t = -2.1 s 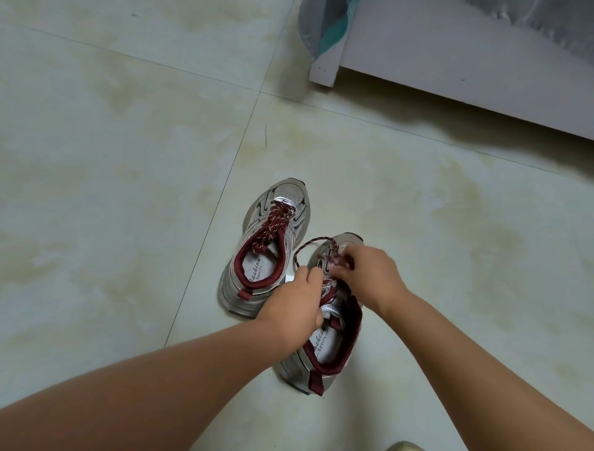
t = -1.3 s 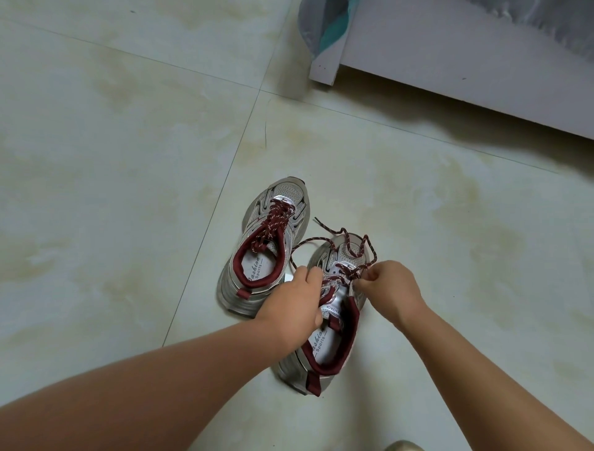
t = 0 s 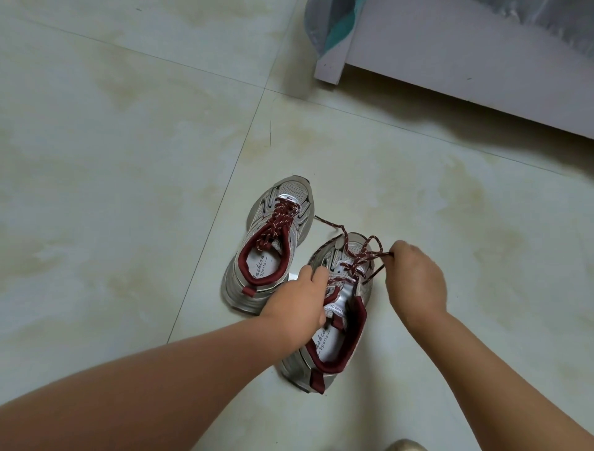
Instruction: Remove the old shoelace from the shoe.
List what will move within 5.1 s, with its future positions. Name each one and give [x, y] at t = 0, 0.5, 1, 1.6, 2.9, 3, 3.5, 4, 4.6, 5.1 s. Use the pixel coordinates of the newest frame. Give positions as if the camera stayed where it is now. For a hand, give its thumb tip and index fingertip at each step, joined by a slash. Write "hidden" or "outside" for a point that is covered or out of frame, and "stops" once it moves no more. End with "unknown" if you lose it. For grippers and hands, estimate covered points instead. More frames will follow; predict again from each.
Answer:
maroon speckled shoelace: [361, 256] [367, 256] [370, 254] [359, 259] [348, 249] [348, 250] [347, 254] [351, 261] [350, 252] [369, 262]
right hand: [385, 252]/[393, 266] [402, 240]/[400, 254] [403, 240]/[401, 253] [358, 280]/[372, 291] [352, 256]/[349, 255] [350, 257]/[348, 257] [335, 263]/[341, 255] [348, 240]/[357, 243] [342, 254]/[352, 252] [385, 214]/[383, 222]

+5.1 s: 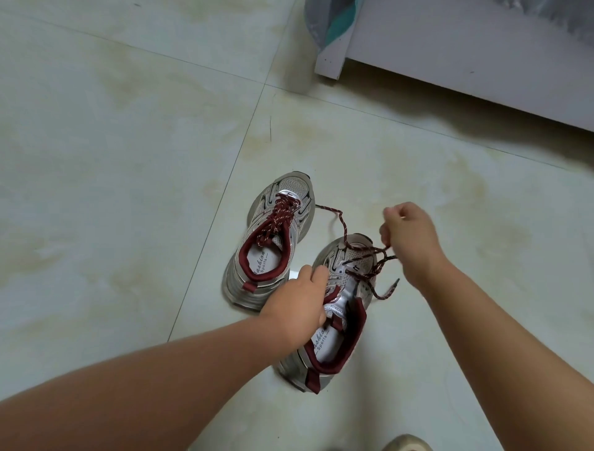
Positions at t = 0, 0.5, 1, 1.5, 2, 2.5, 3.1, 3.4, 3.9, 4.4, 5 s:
maroon speckled shoelace: [370, 258] [369, 254] [352, 249] [358, 245] [373, 247] [352, 239] [382, 262] [375, 257] [436, 271] [389, 283] [377, 291]
right hand: [386, 209]/[384, 218] [395, 213]/[383, 222] [348, 252]/[353, 257] [341, 258]/[351, 251] [380, 227]/[377, 233] [351, 262]/[353, 254] [399, 227]/[392, 237] [369, 283]/[383, 291] [480, 240]/[475, 250] [388, 266]/[390, 275] [363, 288]/[369, 299]

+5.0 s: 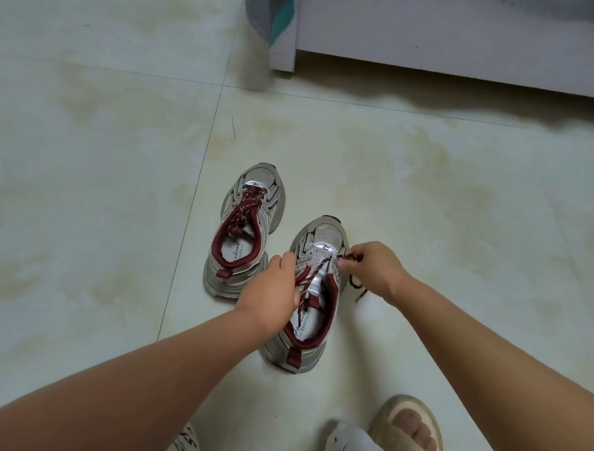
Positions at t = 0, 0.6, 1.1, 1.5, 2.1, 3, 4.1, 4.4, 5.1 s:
silver sneaker with maroon lining: [310, 294] [309, 293] [318, 291] [339, 284] stops
silver sneaker with maroon lining: [244, 231] [244, 231] [244, 231] [244, 231] [245, 296] [247, 313] [252, 305] stops
maroon speckled shoelace: [350, 262] [350, 261] [409, 250] [389, 223] [374, 247] stops
maroon speckled shoelace: [246, 208] [246, 208] [246, 208] [246, 208] [246, 208] [255, 287] [266, 284] [275, 273] [277, 263]
left hand: [293, 282]/[291, 268] [292, 283]/[290, 267] [303, 280]/[296, 264] [283, 213]/[289, 208] [229, 311]/[217, 288] [249, 306]/[243, 305] [253, 298]/[261, 294] [262, 297]/[258, 292] [259, 296]/[254, 298]
right hand: [337, 261]/[345, 271] [329, 254]/[344, 263] [408, 230]/[412, 237] [390, 238]/[388, 220] [251, 272]/[258, 251] [256, 259]/[246, 257] [263, 286]/[267, 283] [297, 199]/[292, 221] [302, 184]/[302, 197]

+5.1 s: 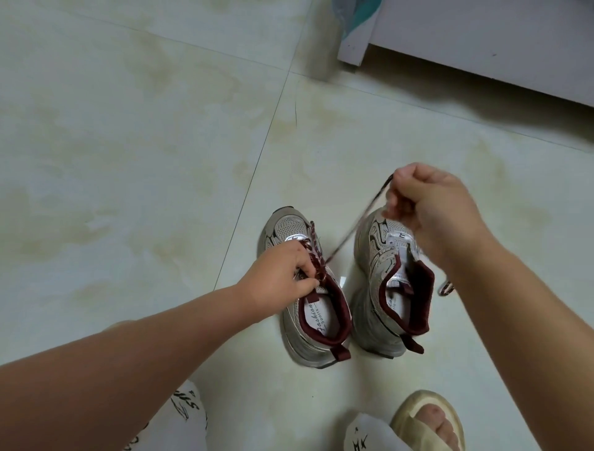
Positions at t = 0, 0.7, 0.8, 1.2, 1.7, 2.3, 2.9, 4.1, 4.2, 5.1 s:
maroon speckled shoelace: [338, 249] [305, 246] [304, 251] [306, 262] [299, 253] [297, 257] [312, 256] [313, 258] [312, 258] [313, 264]
left hand: [318, 278]/[314, 279] [294, 197]/[298, 223] [292, 201]/[292, 221] [238, 242]/[247, 230] [309, 285]/[293, 275] [295, 285]/[282, 278] [300, 286]/[281, 285] [307, 280]/[290, 272] [308, 276]/[293, 268] [298, 286]/[295, 273]
right hand: [387, 175]/[392, 186] [304, 277]/[309, 267] [309, 269]/[316, 266] [365, 251]/[363, 229] [312, 268]/[308, 264] [294, 255]/[301, 261] [321, 224]/[319, 236] [314, 257]/[326, 268] [312, 268]/[323, 280] [316, 269]/[323, 274]

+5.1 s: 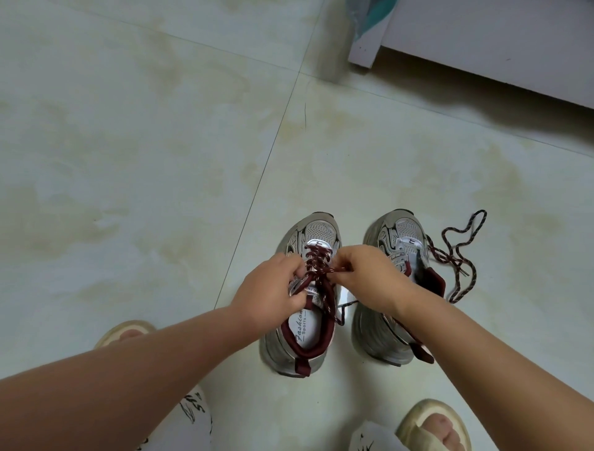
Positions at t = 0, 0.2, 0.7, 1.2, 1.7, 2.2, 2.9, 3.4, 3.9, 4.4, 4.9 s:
maroon speckled shoelace: [321, 268] [320, 257] [323, 257] [323, 256] [324, 252] [319, 260] [301, 263] [298, 263] [299, 263] [305, 259] [303, 260]
left hand: [306, 291]/[304, 278] [307, 287]/[302, 274] [304, 287]/[297, 277] [303, 287]/[295, 276] [303, 288]/[298, 271] [299, 250]/[299, 239] [307, 284]/[301, 273] [301, 284]/[295, 270] stops
right hand: [325, 273]/[332, 279] [338, 264]/[338, 246] [347, 237]/[356, 247] [349, 235]/[352, 247] [338, 250]/[343, 264] [345, 260]/[342, 260] [313, 256]/[310, 257] [297, 260]/[299, 261] [295, 259]/[299, 261] [301, 254]/[304, 260] [302, 250]/[304, 258]

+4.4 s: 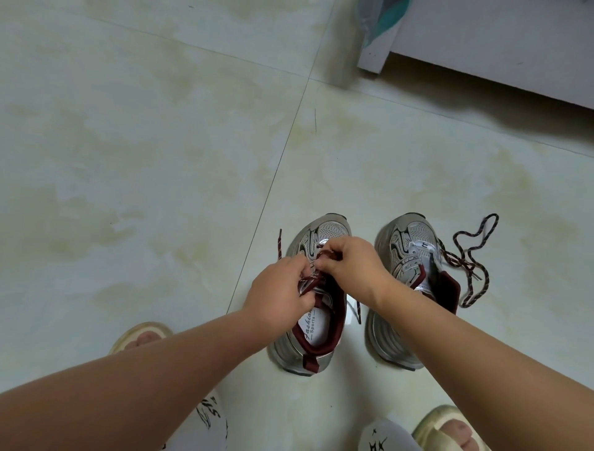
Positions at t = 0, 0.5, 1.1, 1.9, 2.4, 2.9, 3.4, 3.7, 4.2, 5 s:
maroon speckled shoelace: [319, 262] [317, 263] [330, 255] [331, 255] [332, 250] [335, 253] [335, 253] [343, 248] [348, 238] [313, 242]
left hand: [314, 291]/[309, 277] [314, 290]/[309, 276] [314, 290]/[308, 281] [319, 290]/[309, 279] [319, 288]/[311, 277] [318, 289]/[309, 279] [321, 290]/[309, 280] [321, 290]/[309, 279] [320, 290]/[335, 249] [314, 293]/[305, 277]
right hand: [315, 257]/[318, 263] [316, 253]/[318, 261] [342, 239]/[329, 240] [340, 271]/[349, 283] [341, 256]/[350, 263] [354, 244]/[367, 255] [339, 259]/[349, 273] [374, 228]/[376, 243] [403, 224]/[400, 242] [327, 276]/[322, 272]

